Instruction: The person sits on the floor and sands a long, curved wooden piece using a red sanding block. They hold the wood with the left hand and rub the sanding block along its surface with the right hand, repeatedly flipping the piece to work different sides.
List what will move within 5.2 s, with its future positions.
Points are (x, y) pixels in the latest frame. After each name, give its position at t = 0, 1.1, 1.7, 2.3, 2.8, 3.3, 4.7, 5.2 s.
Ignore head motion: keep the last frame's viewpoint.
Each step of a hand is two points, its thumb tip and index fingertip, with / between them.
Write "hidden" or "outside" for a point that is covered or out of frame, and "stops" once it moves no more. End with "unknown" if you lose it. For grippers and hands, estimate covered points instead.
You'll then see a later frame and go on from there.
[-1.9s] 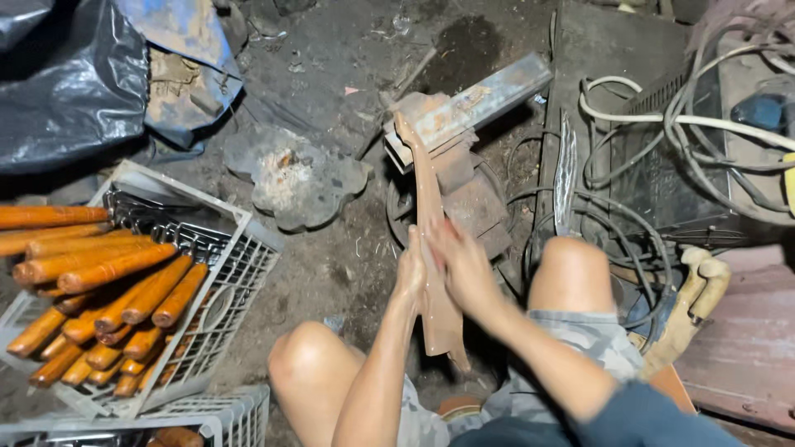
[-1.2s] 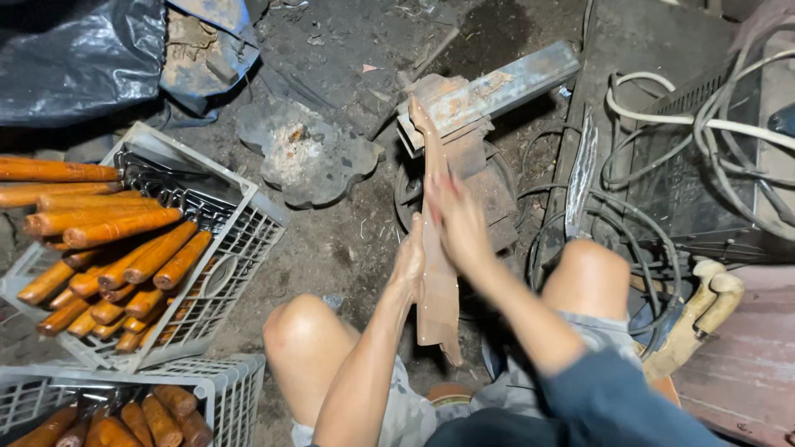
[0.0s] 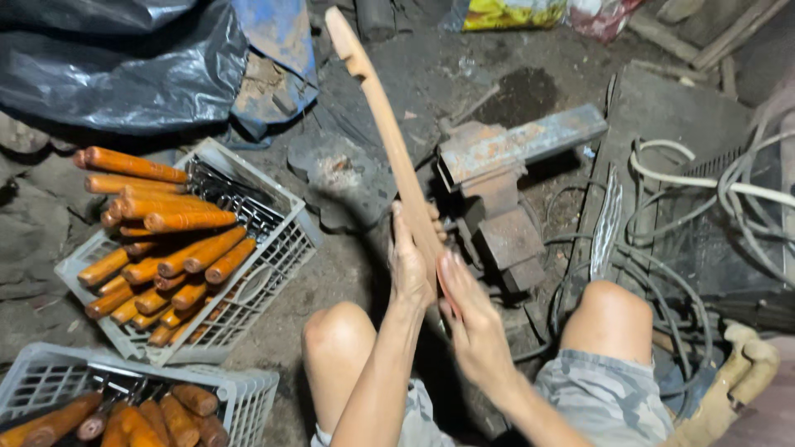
long curved wooden piece: (400, 168) (405, 160) (398, 167) (404, 167) (444, 186) (487, 232) (458, 267) (466, 240)
red sanding block: (448, 288) (458, 272) (450, 274) (469, 249) (438, 320) (529, 164) (487, 130) (513, 174)
left hand: (393, 208)/(427, 210) (414, 191)/(406, 182) (416, 210)/(414, 208) (376, 205)/(412, 183) (406, 218)/(448, 207) (447, 284)/(479, 271) (456, 282)/(465, 258) (469, 261)/(461, 244)
right hand: (449, 291)/(441, 246) (456, 279)/(454, 234) (455, 282)/(451, 237) (478, 290)/(477, 247) (451, 296)/(432, 264) (539, 200)/(517, 165) (491, 193)/(486, 138) (511, 201)/(513, 159)

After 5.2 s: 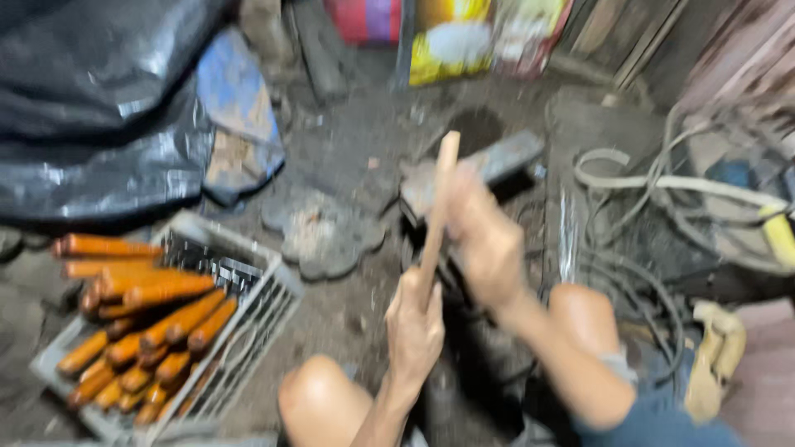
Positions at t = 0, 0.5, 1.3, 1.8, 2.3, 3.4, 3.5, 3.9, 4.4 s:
long curved wooden piece: (429, 267) (414, 295) (420, 281) (414, 292) (373, 231) (348, 216) (362, 224) (409, 227) (396, 241)
red sanding block: (457, 199) (400, 220) (418, 246) (505, 240) (484, 280) (461, 345) (469, 338) (435, 356) (439, 313)
left hand: (434, 287)/(424, 271) (432, 294)/(412, 265) (429, 285)/(421, 276) (428, 298)/(427, 262) (399, 265)/(376, 254) (332, 242)/(365, 233) (334, 243)/(374, 234) (384, 261)/(418, 250) (381, 309)/(387, 286)
right hand: (460, 224)/(454, 185) (416, 263)/(406, 228) (427, 250)/(416, 214) (533, 257)/(508, 241) (476, 295)/(477, 263) (468, 368)/(458, 330) (478, 369)/(470, 332) (445, 377)/(423, 343) (459, 347)/(434, 317)

